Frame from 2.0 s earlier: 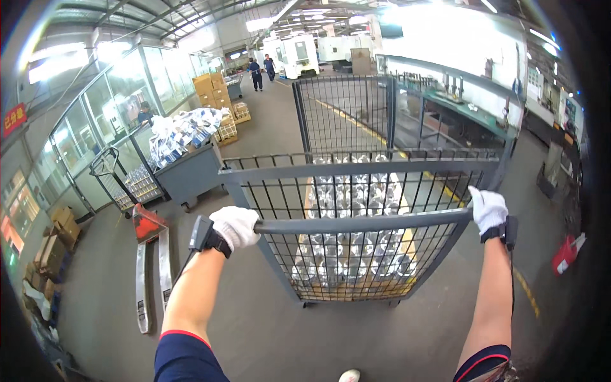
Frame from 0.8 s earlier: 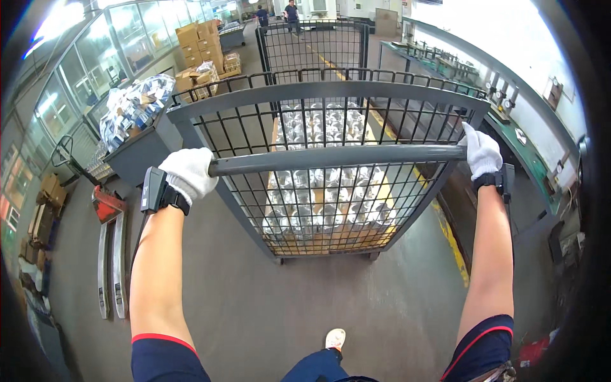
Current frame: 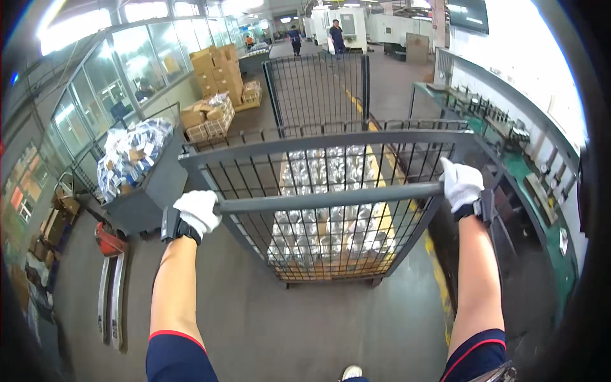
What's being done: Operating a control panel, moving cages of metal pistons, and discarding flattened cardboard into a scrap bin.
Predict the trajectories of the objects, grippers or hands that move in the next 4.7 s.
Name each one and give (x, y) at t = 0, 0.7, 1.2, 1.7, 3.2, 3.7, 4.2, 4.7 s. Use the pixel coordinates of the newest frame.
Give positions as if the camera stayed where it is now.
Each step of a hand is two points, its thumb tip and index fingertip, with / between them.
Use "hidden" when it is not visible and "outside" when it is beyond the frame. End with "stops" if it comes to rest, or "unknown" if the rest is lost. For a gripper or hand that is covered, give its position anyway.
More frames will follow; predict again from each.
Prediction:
wire cage cart loaded with pistons: (327, 191) (330, 118) (327, 91) (320, 78) (305, 59) (302, 54) (298, 50) (294, 50)
left hand: (217, 216)/(213, 206) (276, 135)/(269, 132) (278, 106)/(272, 104) (286, 88)/(282, 88) (284, 66)/(282, 65) (282, 61)/(279, 60) (280, 57)/(278, 57) (281, 54)/(280, 55)
right hand: (444, 166)/(446, 173) (413, 108)/(414, 110) (384, 82)/(389, 90) (370, 68)/(374, 75) (336, 54)/(339, 57) (328, 48)/(330, 52) (319, 45)/(323, 48) (316, 45)/(319, 48)

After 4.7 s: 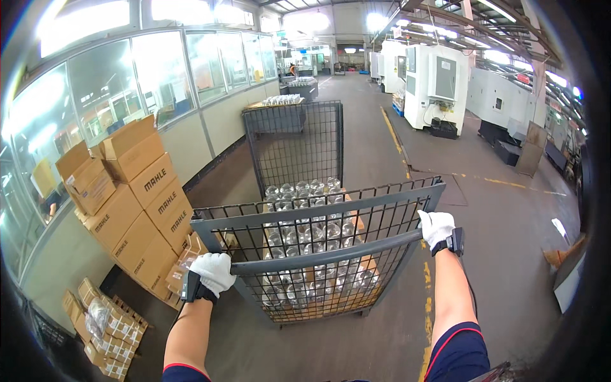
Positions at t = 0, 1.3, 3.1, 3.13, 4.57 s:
wire cage cart loaded with pistons: (310, 237) (308, 144) (281, 118) (281, 118) (268, 113)
left hand: (232, 269)/(224, 268) (274, 159)/(269, 158) (276, 122)/(274, 119) (276, 121)/(273, 119) (279, 109)/(277, 110)
right hand: (421, 216)/(425, 225) (359, 124)/(364, 129) (311, 97)/(313, 102) (309, 97)/(312, 102) (285, 102)/(288, 104)

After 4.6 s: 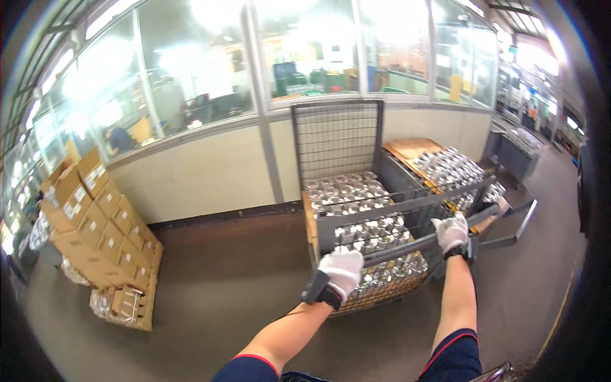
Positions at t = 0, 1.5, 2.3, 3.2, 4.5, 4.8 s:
wire cage cart loaded with pistons: (363, 224) (241, 265) hidden hidden hidden hidden
left hand: (357, 266)/(351, 263) outside outside unknown
right hand: (437, 221)/(442, 228) (208, 365)/(210, 361) (106, 356)/(109, 355) (41, 314)/(42, 313) (53, 308)/(55, 309) (55, 304)/(58, 304)

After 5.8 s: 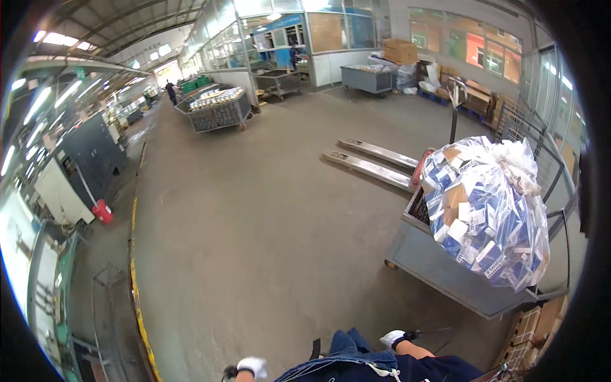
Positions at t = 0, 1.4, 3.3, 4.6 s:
left hand: (266, 368)/(264, 366) (274, 168)/(276, 170) (275, 111)/(270, 114) (268, 88)/(263, 90)
right hand: (382, 342)/(384, 342) (345, 202)/(349, 208) (310, 106)/(313, 111) (284, 82)/(290, 86)

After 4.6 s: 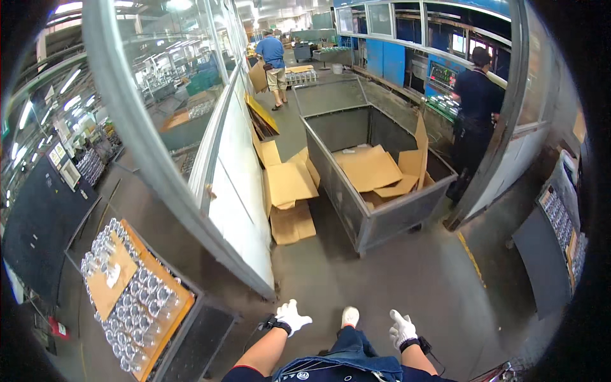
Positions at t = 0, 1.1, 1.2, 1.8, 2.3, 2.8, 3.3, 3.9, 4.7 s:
bunch of plain flattened cardboard: (309, 230) (309, 230) (309, 230) (309, 230) (292, 193) (284, 177) (262, 171) (265, 164) (263, 165)
left hand: (311, 321)/(293, 302) (291, 204)/(274, 207) (289, 201)/(273, 205) (284, 202)/(269, 208) (288, 219)/(278, 224) (287, 205)/(270, 200) (261, 185)/(261, 186) (253, 173)/(248, 175) (243, 154)/(235, 158)
right hand: (392, 315)/(408, 317) (306, 169)/(328, 166) (298, 167)/(319, 173) (301, 186)/(319, 195) (319, 189)/(326, 195) (297, 178)/(303, 189) (263, 185)/(266, 184) (271, 156)/(274, 164) (369, 202)/(371, 216)

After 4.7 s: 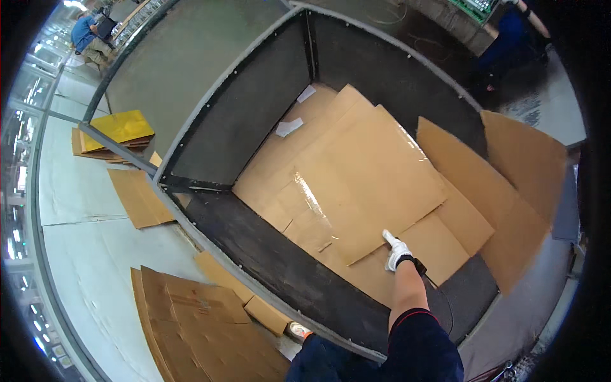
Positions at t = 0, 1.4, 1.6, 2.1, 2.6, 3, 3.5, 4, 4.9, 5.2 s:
bunch of plain flattened cardboard: (200, 329) (207, 307) (209, 297) (207, 294) (216, 319) (220, 326) (189, 364) hidden (490, 306) (503, 331)
bunch of taped flattened cardboard: (370, 183) (421, 200) (441, 215) (483, 198) (498, 206) (499, 200) (509, 241) (501, 331) (518, 330) (533, 347)
left hand: outside (180, 352)/(183, 354) (180, 343)/(183, 345) (182, 352)/(186, 353) (201, 381)/(201, 381) (221, 374)/(218, 375) outside unknown
right hand: (383, 233)/(389, 242) (428, 238)/(438, 233) (459, 254)/(466, 251) (481, 261)/(498, 255) (523, 230)/(531, 228) (523, 227)/(532, 218) (536, 247)/(548, 227) (528, 315)/(536, 297) (493, 341)/(491, 333) (500, 358)/(499, 354)

